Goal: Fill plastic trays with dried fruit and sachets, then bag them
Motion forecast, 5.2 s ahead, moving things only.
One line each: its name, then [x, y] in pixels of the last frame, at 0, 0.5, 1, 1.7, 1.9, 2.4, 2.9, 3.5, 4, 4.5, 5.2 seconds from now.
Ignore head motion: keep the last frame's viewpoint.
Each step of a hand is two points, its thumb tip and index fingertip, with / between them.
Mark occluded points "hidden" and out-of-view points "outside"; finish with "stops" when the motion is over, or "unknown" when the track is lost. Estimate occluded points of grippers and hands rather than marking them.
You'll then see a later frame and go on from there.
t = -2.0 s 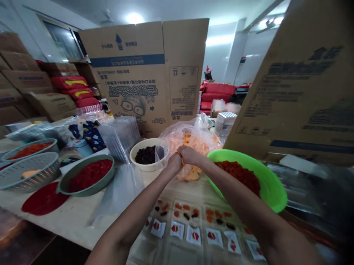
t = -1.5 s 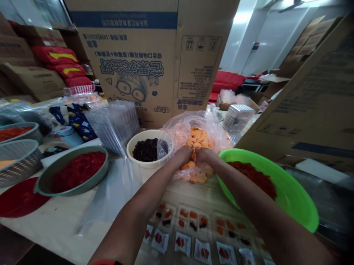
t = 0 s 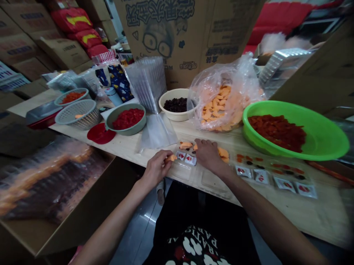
handful of orange fruit slices: [172, 158] [177, 167] [180, 168] stops
handful of orange fruit slices: [222, 153] [222, 153] [222, 153] [240, 147] [238, 173] [218, 184] [214, 182] [212, 177] stops
handful of orange fruit slices: hidden hidden hidden [223, 157] [223, 157] [223, 157] [223, 157] [263, 158] [260, 195] [252, 191] [248, 187]
left hand: [171, 160]/[174, 157] [174, 175]/[178, 169] [176, 157]/[178, 152] [205, 169]/[208, 167] [205, 179]/[211, 182] [210, 190]/[210, 187] [211, 183]/[213, 182] [223, 149]/[227, 145] [253, 198]/[255, 194] [247, 192]/[245, 196] [211, 117]/[211, 117]
right hand: [198, 150]/[197, 145] [184, 178]/[180, 173] [206, 169]/[200, 162] [239, 147]/[234, 146] [238, 173]/[233, 169] [235, 190]/[224, 187] [232, 194]/[216, 185] [265, 156]/[261, 154] [271, 199]/[271, 199] [259, 197]/[255, 193] unknown

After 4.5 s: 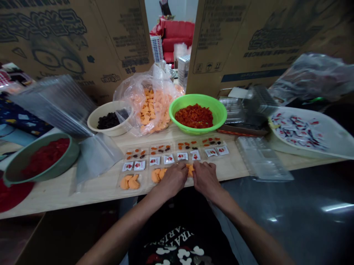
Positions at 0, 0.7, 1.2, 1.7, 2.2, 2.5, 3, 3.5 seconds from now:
handful of orange fruit slices: hidden hidden hidden [176, 114] [236, 158] [224, 162] [220, 163] [220, 164]
handful of orange fruit slices: hidden hidden hidden [146, 121] [184, 137] [220, 161] hidden hidden
left hand: [187, 173]/[187, 177] [148, 121]/[149, 121] [146, 122]/[149, 118] [148, 123]/[149, 120] [184, 139]/[183, 131] [219, 164]/[221, 162] [212, 173]/[219, 170] [217, 164]/[216, 161]

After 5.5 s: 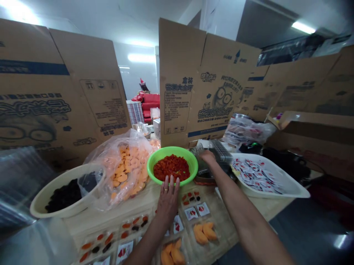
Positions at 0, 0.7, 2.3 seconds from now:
stack of clear plastic lids: [206, 149] [122, 218] outside
left hand: [171, 195]/[178, 180] [123, 220]/[132, 215] [102, 264]/[111, 259]
right hand: [199, 153]/[202, 154] [126, 248]/[127, 205] outside/[101, 256]

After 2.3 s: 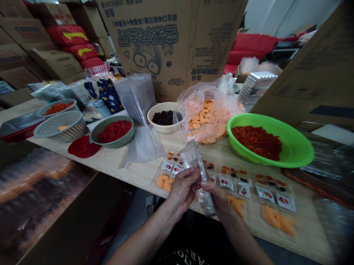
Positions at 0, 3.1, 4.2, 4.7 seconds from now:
stack of clear plastic lids: [198, 175] [201, 176] [207, 175] [259, 151]
left hand: [203, 172]/[201, 173] [207, 169]/[204, 167] [212, 169]/[208, 171] [210, 153]/[211, 154]

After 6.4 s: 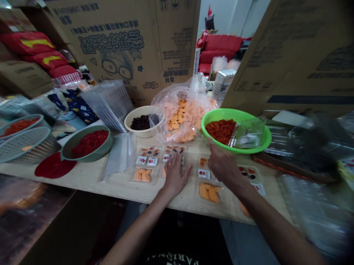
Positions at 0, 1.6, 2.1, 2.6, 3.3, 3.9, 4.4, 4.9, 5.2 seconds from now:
clear plastic lid: [213, 151] [211, 175] [214, 175] [210, 175] [208, 178] [197, 171] [187, 161] [202, 161] [208, 160]
left hand: [191, 165]/[186, 154] [215, 171]/[211, 171] [216, 171]/[211, 169] [213, 170]/[209, 169] [210, 170]/[207, 174] [194, 166]/[189, 164] [177, 159]/[175, 160] [206, 159]/[202, 159] [212, 155]/[208, 155]
right hand: [212, 155]/[206, 137] [211, 178]/[202, 158] [213, 180]/[203, 159] [211, 178]/[200, 162] unknown

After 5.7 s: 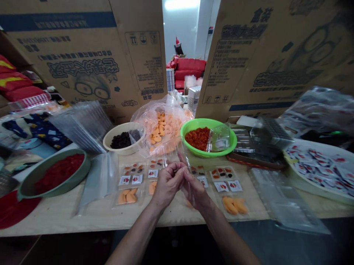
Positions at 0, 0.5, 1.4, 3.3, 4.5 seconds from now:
stack of clear plastic lids: [219, 138] [219, 138] [219, 138] [227, 136] [215, 140]
clear plastic lid: [181, 169] [181, 170] [182, 172] [348, 164] [213, 178]
left hand: [189, 168]/[187, 172] [189, 167]/[189, 170] [184, 166]/[185, 171] [247, 129]/[242, 132] [164, 194]/[166, 179]
right hand: [184, 170]/[174, 159] [189, 167]/[175, 157] [186, 165]/[170, 159] outside/[349, 153] [204, 180]/[208, 169]

